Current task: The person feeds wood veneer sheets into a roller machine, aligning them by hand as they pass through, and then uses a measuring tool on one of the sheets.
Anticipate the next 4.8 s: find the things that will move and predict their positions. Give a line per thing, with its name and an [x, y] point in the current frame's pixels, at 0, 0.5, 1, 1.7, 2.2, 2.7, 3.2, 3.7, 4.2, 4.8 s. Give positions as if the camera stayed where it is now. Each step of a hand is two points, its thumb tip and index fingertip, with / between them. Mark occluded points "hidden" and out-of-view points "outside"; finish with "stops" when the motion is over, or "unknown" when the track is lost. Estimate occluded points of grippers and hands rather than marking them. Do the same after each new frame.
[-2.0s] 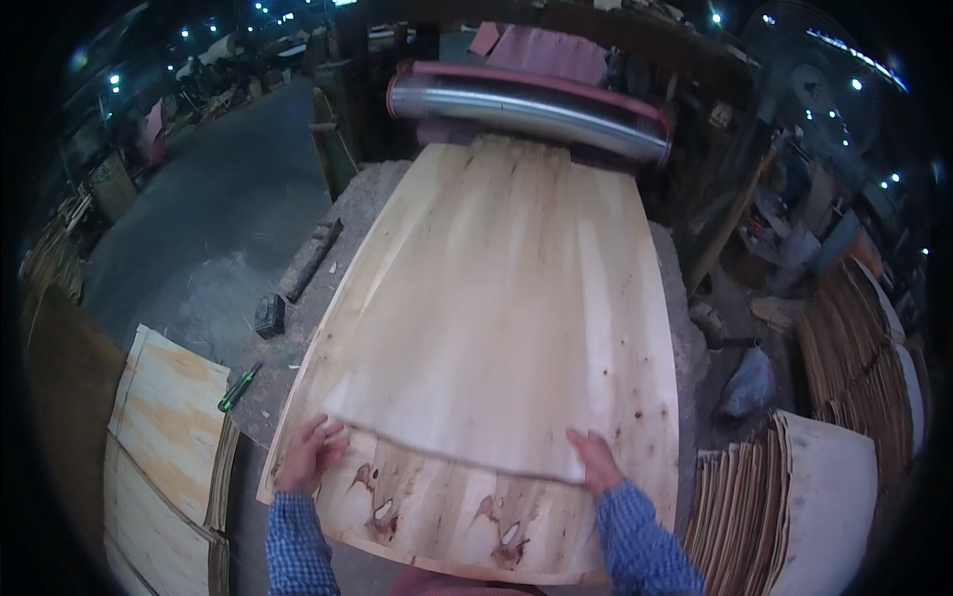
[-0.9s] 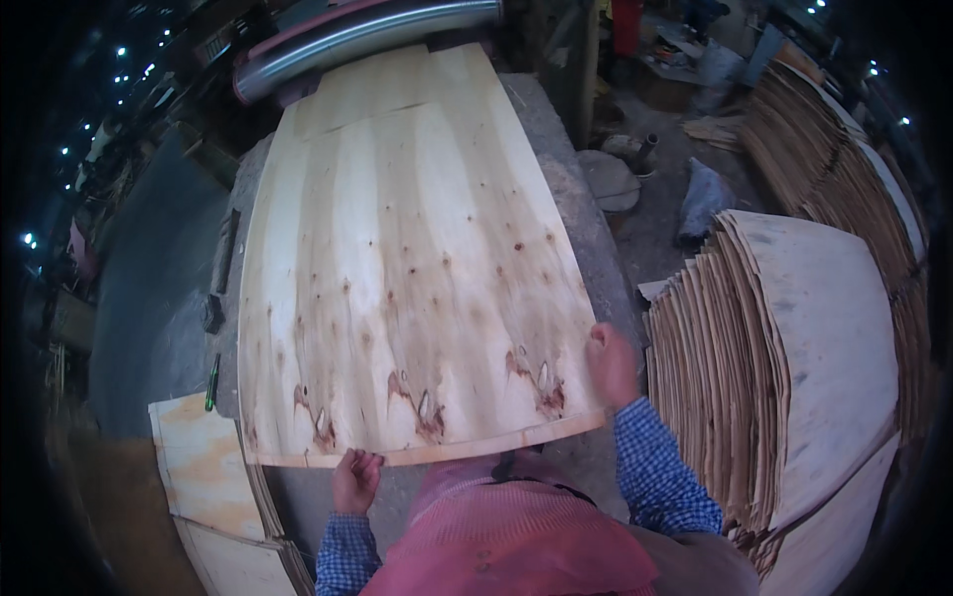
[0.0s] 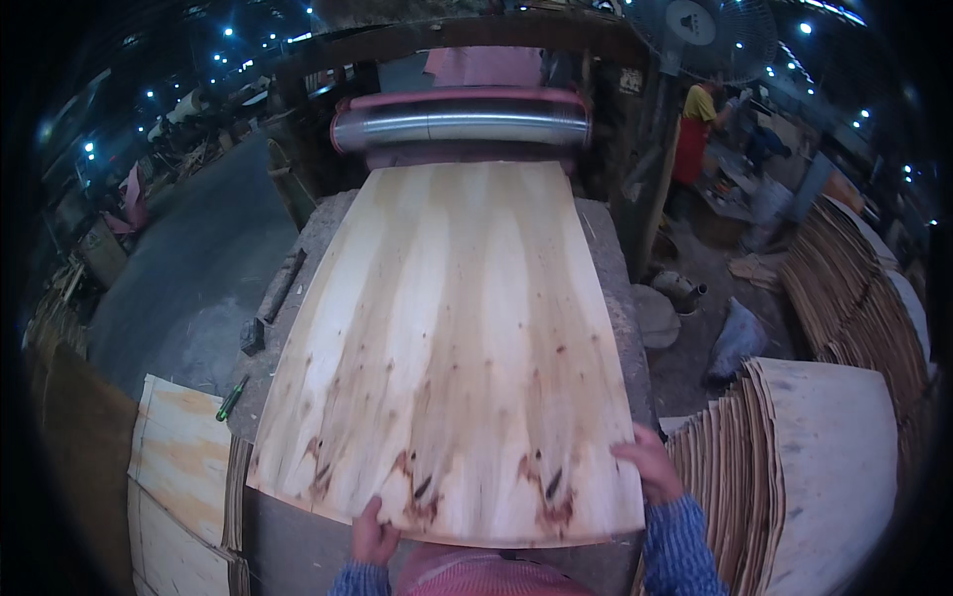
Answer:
knotty striped veneer sheet: [454, 320] [445, 236] [485, 206] [485, 206] hidden hidden hidden hidden hidden hidden
knotty pale veneer sheet: hidden [447, 446] [447, 376] [474, 362] [453, 341] [452, 264] [447, 193] [447, 193] [447, 193] hidden
knotty veneer sheet with notched edge: hidden hidden hidden hidden hidden [463, 500] [463, 500] [438, 348] [443, 329] [452, 251]
left hand: [375, 498]/[385, 487] [400, 339]/[406, 339] [372, 475]/[392, 479] [362, 510]/[382, 519] [381, 511]/[397, 517] [386, 439]/[403, 442] [407, 350]/[416, 359] [391, 515]/[412, 521] [368, 497]/[382, 492] [378, 398]/[388, 396]
right hand: [616, 446]/[606, 427] [587, 502]/[596, 479] [586, 482]/[588, 469] [599, 437]/[604, 435] [611, 442]/[619, 417] [614, 402]/[612, 383] [596, 487]/[606, 469] [589, 441]/[583, 434] [620, 456]/[610, 442] [593, 474]/[597, 458]

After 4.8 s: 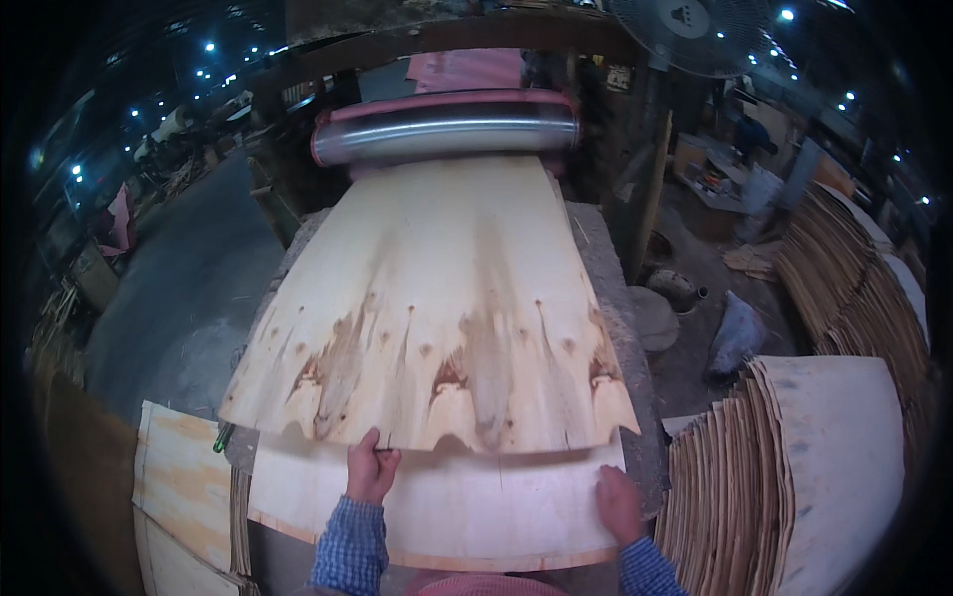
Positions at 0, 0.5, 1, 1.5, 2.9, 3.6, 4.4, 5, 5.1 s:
knotty veneer sheet with notched edge: [439, 291] [443, 230] [443, 230] [443, 230] hidden hidden hidden hidden hidden
plain pale veneer sheet: [454, 504] [465, 439] [447, 386] [437, 372] [462, 237] [462, 237] hidden hidden hidden
plain pale veneer sheet: hidden hidden hidden hidden [439, 429] [463, 451] [421, 282] [438, 237] [438, 237]
orange veneer sheet with cracks: hidden hidden hidden hidden hidden hidden [458, 483] [437, 412] [432, 399]
left hand: [373, 430]/[383, 427] [406, 378]/[418, 384] [349, 545]/[391, 537] [360, 526]/[366, 509] [382, 517]/[395, 515] [358, 534]/[371, 520] [377, 378]/[385, 374] [373, 536]/[396, 540] [371, 563]/[402, 569]
right hand: [599, 491]/[603, 474] [619, 502]/[630, 485] [630, 454]/[609, 434] [628, 485]/[612, 465] [605, 497]/[596, 469] [631, 501]/[608, 485] [593, 521]/[606, 499] [583, 494]/[577, 473] [597, 479]/[581, 452]

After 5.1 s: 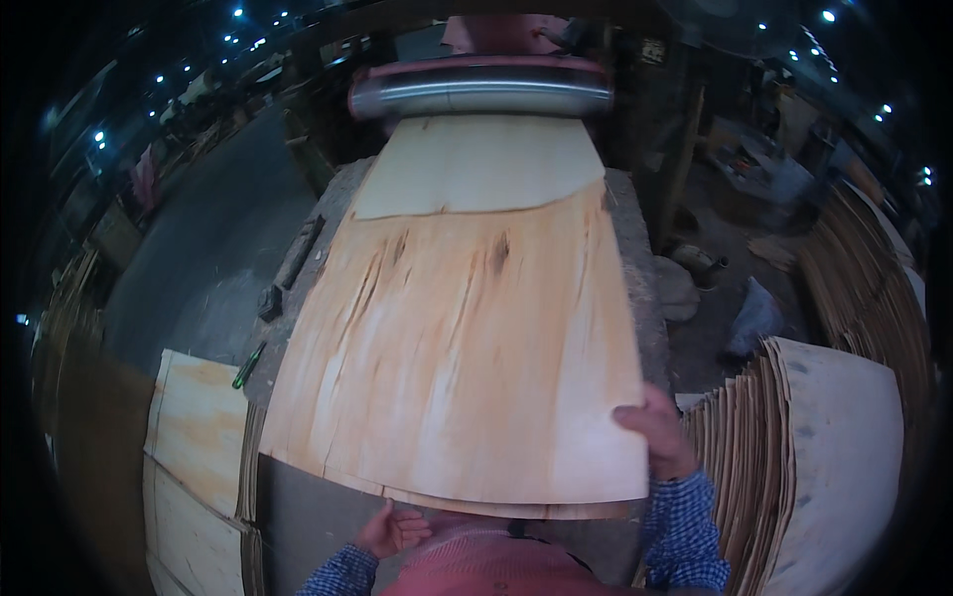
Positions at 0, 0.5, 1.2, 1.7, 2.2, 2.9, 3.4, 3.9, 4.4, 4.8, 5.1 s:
orange veneer sheet with cracks: [465, 328] [463, 300] [469, 212] [497, 154] [497, 154] [497, 154] hidden hidden hidden hidden hidden
orange veneer sheet with dark streak: hidden hidden [458, 450] [458, 450] [472, 320] [476, 300] [468, 283] [466, 280] [468, 279] [457, 275] [458, 275]
left hand: [381, 498]/[411, 506] [359, 448]/[372, 437] [371, 350]/[382, 346] [411, 310]/[420, 322] [348, 480]/[376, 493] [385, 505]/[391, 498] [388, 479]/[397, 483] [330, 441]/[344, 450] [337, 447]/[354, 442] [301, 431]/[317, 434] [304, 435]/[319, 438]
right hand: [617, 416]/[604, 390] [629, 447]/[621, 426] [605, 447]/[609, 432] [625, 463]/[637, 447] [635, 427]/[615, 396] [654, 449]/[643, 413] [603, 449]/[600, 435] [600, 446]/[598, 435] [615, 430]/[619, 436] [622, 427]/[625, 431] [625, 428]/[626, 434]

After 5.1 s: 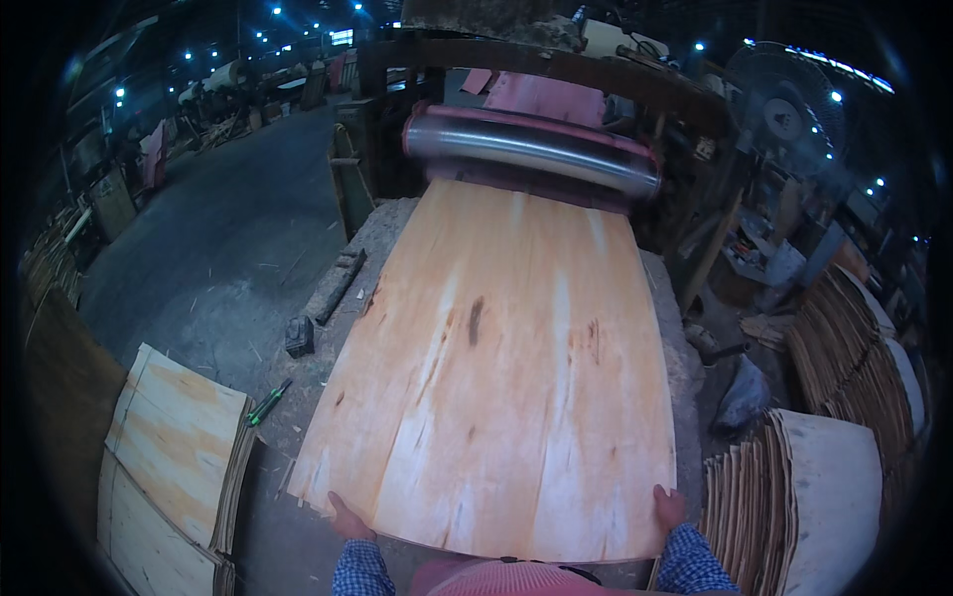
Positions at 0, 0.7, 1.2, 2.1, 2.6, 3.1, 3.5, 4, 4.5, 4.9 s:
orange veneer sheet with dark streak: [514, 343] [517, 343] [514, 349] [494, 365] [494, 359] [497, 351] [502, 347] [508, 343] stops
right hand: [659, 488]/[656, 494] [659, 488]/[656, 494] [664, 486]/[658, 500] [670, 474]/[672, 474] [673, 476]/[681, 475] [672, 479]/[674, 491] [670, 483]/[671, 491] [660, 486]/[651, 499] stops

